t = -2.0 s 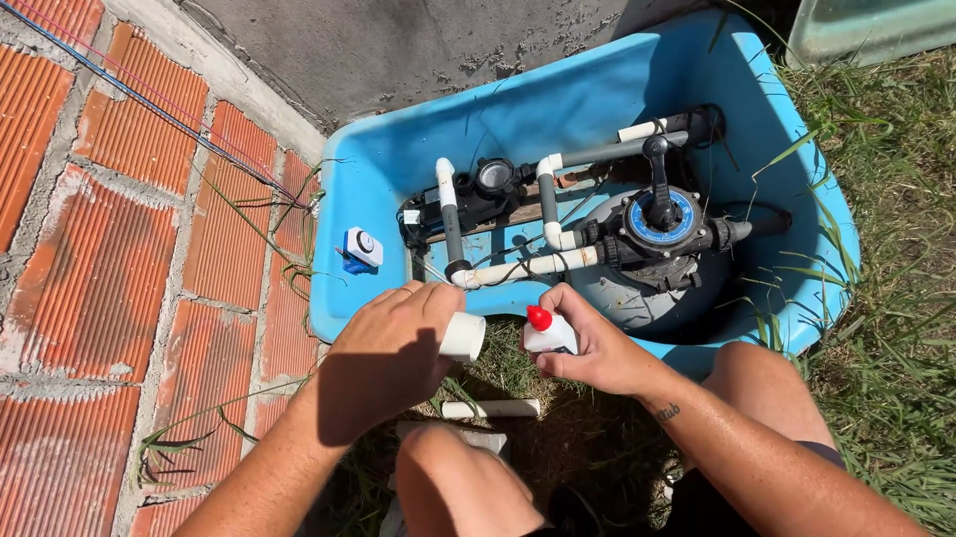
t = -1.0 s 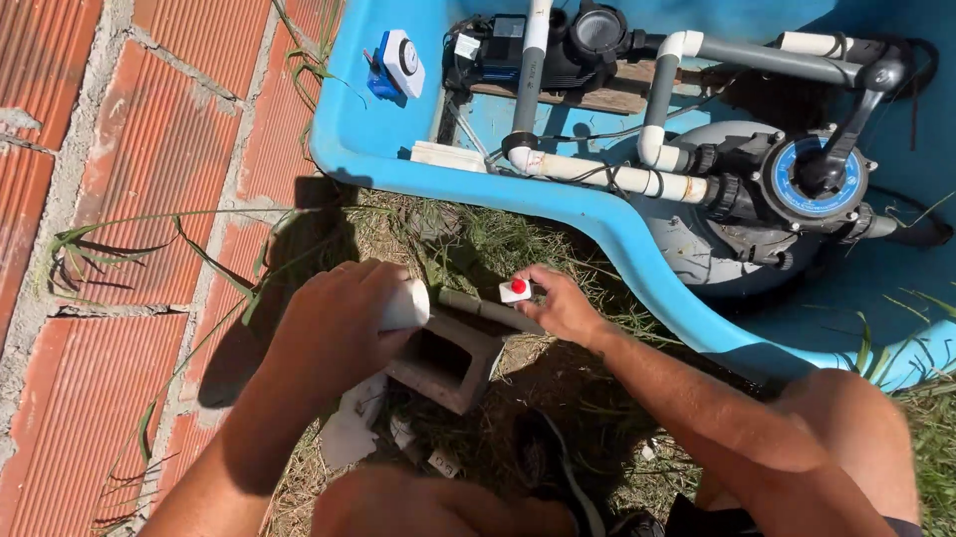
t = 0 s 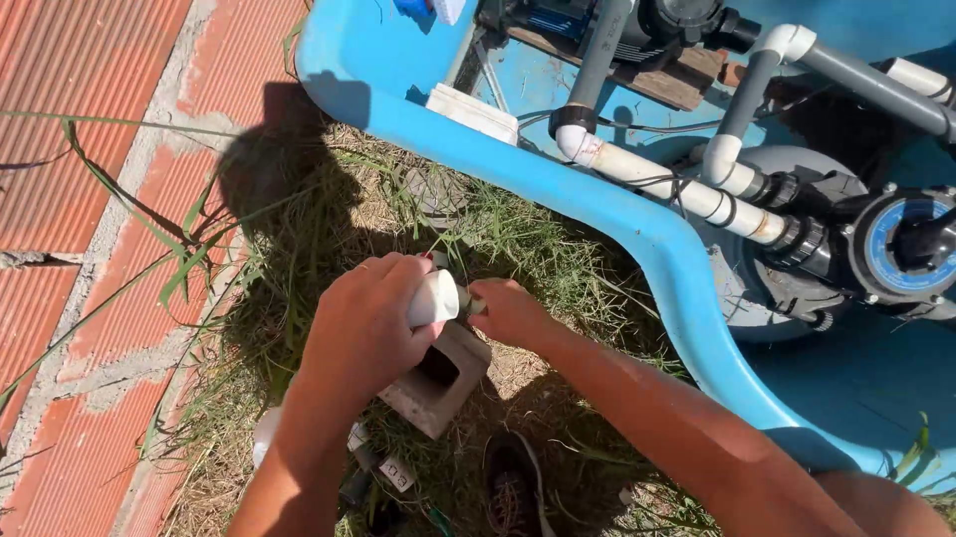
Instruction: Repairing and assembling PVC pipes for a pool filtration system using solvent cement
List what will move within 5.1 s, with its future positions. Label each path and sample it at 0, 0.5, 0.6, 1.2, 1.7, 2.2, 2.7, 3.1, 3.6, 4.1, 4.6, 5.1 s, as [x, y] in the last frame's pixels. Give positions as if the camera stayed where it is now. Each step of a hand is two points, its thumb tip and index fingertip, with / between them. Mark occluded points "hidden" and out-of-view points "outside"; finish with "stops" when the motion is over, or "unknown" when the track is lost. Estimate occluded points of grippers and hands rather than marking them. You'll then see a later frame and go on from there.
white PVC coupling: [432, 298] [821, 122] [923, 99] [840, 64] [827, 82] [841, 80] [834, 83] [840, 79] [847, 86] [844, 87] [850, 83] [839, 89]
left hand: [418, 324]/[428, 280] [791, 171]/[806, 124] [925, 133]/[896, 95] [825, 73]/[830, 65] [810, 88]/[816, 86] [833, 90]/[824, 86] [828, 89]/[821, 90] [833, 92]/[823, 90] [836, 89]/[828, 88] [838, 93]/[826, 91] [836, 93]/[831, 88] [826, 94]/[812, 89]
right hand: [474, 320]/[471, 287] outside outside outside outside outside outside outside outside outside outside outside

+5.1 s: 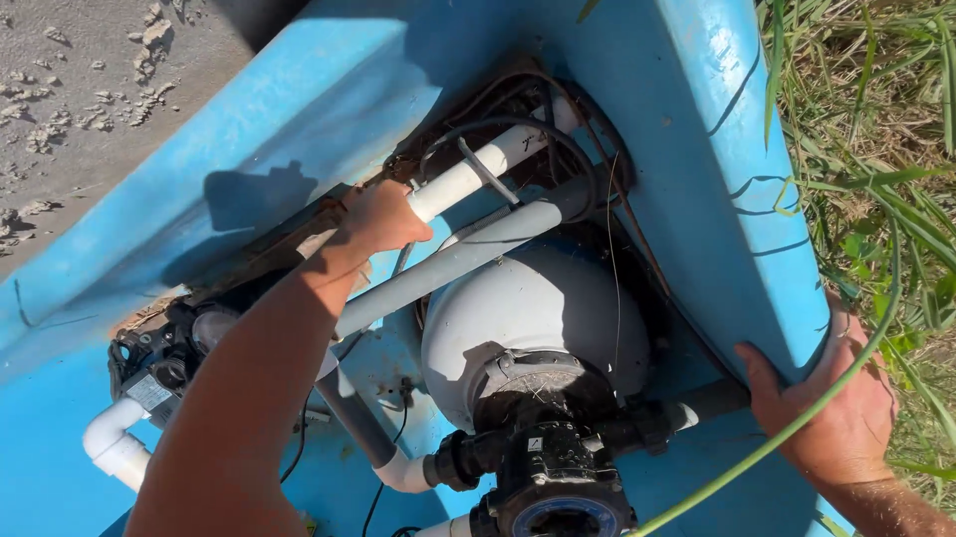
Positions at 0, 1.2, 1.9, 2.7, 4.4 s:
left hand: [414, 239]/[405, 221] [423, 233]/[418, 220] [425, 216]/[413, 199] outside outside/[411, 528]
right hand: [737, 355]/[836, 285] [741, 350]/[824, 294] [743, 349]/[834, 289] [752, 341]/[878, 296] [418, 201]/[410, 172]

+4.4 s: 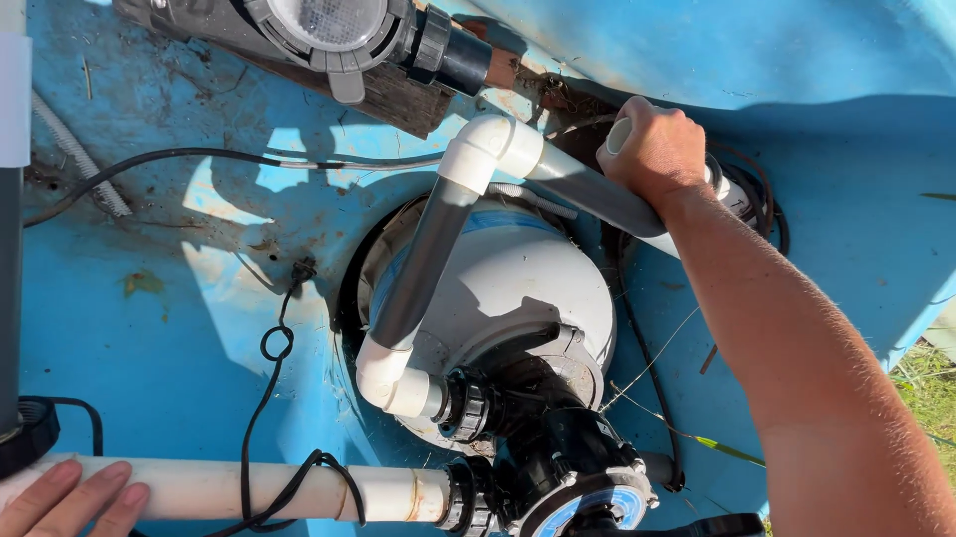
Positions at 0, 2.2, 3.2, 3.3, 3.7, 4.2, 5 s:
black threaded union nut: [427, 43] [427, 43] [427, 43] [427, 43] [458, 31] [461, 43] [433, 38]
black union socket sleeve: [465, 63] [465, 63] [465, 63] [465, 63] hidden hidden [454, 37]
left hand: [163, 507]/[157, 449] [109, 516]/[137, 473] outside/[109, 495] outside/[115, 487] outside/[119, 485] outside/[126, 486] outside/[119, 480]
right hand: [613, 147]/[631, 121] [609, 153]/[620, 133] [455, 103]/[485, 24] [429, 85]/outside [430, 85]/[443, 31] [448, 90]/[446, 28] [430, 89]/outside

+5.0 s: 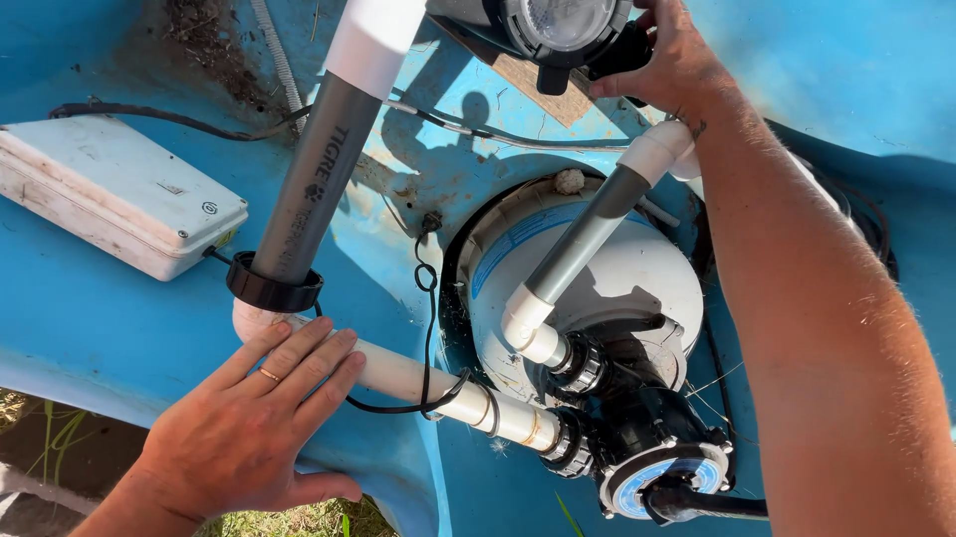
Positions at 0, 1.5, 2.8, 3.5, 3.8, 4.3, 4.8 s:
black threaded union nut: [615, 48] [625, 61] [620, 52] [619, 57] [617, 60] [702, 27] [680, 181]
black union socket sleeve: [638, 51] [647, 78] [637, 60] [673, 44] [689, 37] [719, 24] [680, 240]
right hand: [600, 91]/[637, 11] [652, 14]/[643, 37] [598, 93]/[630, 21] [591, 102]/[617, 27] [590, 107]/[624, 36] [666, 48]/[727, 2] [684, 229]/[590, 142]

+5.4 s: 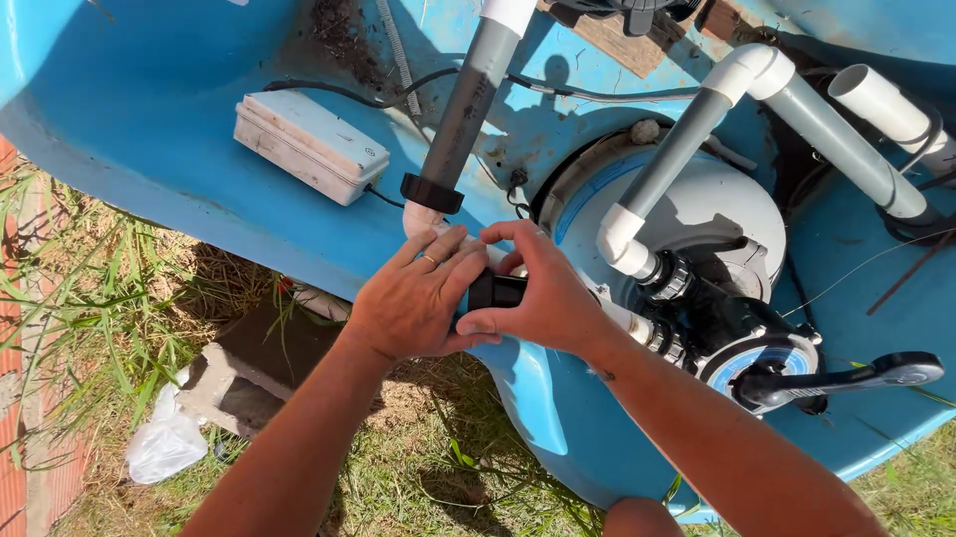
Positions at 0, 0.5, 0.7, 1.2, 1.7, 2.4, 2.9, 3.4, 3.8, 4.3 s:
black threaded union nut: [481, 292] [469, 299] [460, 298] [457, 305] [501, 287] [693, 201] [868, 57] [920, 127] stops
black union socket sleeve: [506, 292] [493, 300] [497, 296] [482, 302] [484, 289] [483, 286] [459, 290] [448, 291] [478, 281] [489, 266]
left hand: [501, 333]/[488, 246] [500, 338]/[472, 254] [497, 330]/[469, 257] [501, 340]/[458, 259] [491, 313]/[474, 248] [480, 320]/[456, 256] [450, 330]/[425, 260] [446, 324]/[416, 259] [473, 316]/[444, 254] [481, 302]/[457, 241]
right hand: [459, 324]/[482, 240] [476, 244]/[480, 235] [486, 295]/[487, 245] [471, 251]/[450, 267] [504, 261]/[489, 257] [741, 152]/[661, 158] [823, 93]/[872, 23] [874, 158]/[916, 93] [838, 117]/[866, 51] [497, 303]/[473, 240]

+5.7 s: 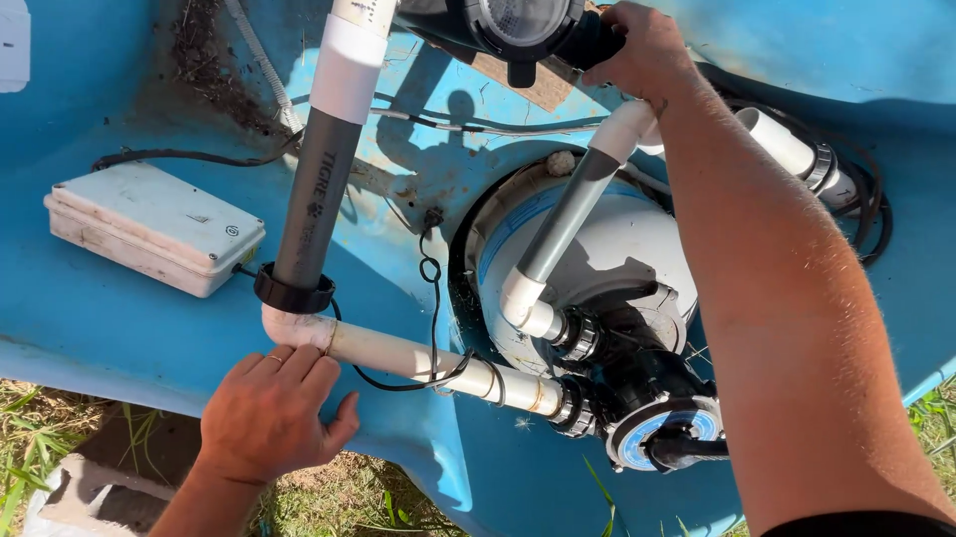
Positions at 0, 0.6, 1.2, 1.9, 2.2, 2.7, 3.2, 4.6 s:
black union socket sleeve: [593, 40] [590, 45] [589, 44] [586, 50] [581, 52] [633, 15] [411, 464] outside
left hand: [350, 393]/[322, 387] [350, 392]/[321, 385] [350, 393]/[321, 386] [350, 391]/[322, 386] [352, 389]/[323, 382] [332, 384]/[311, 374] [316, 393]/[305, 375] outside
right hand: [586, 82]/[603, 25] [574, 85]/[597, 31] [570, 83]/[598, 28] [572, 83]/[601, 48] [573, 82]/[595, 53] [592, 43]/[643, 6] [378, 502]/[422, 421] outside

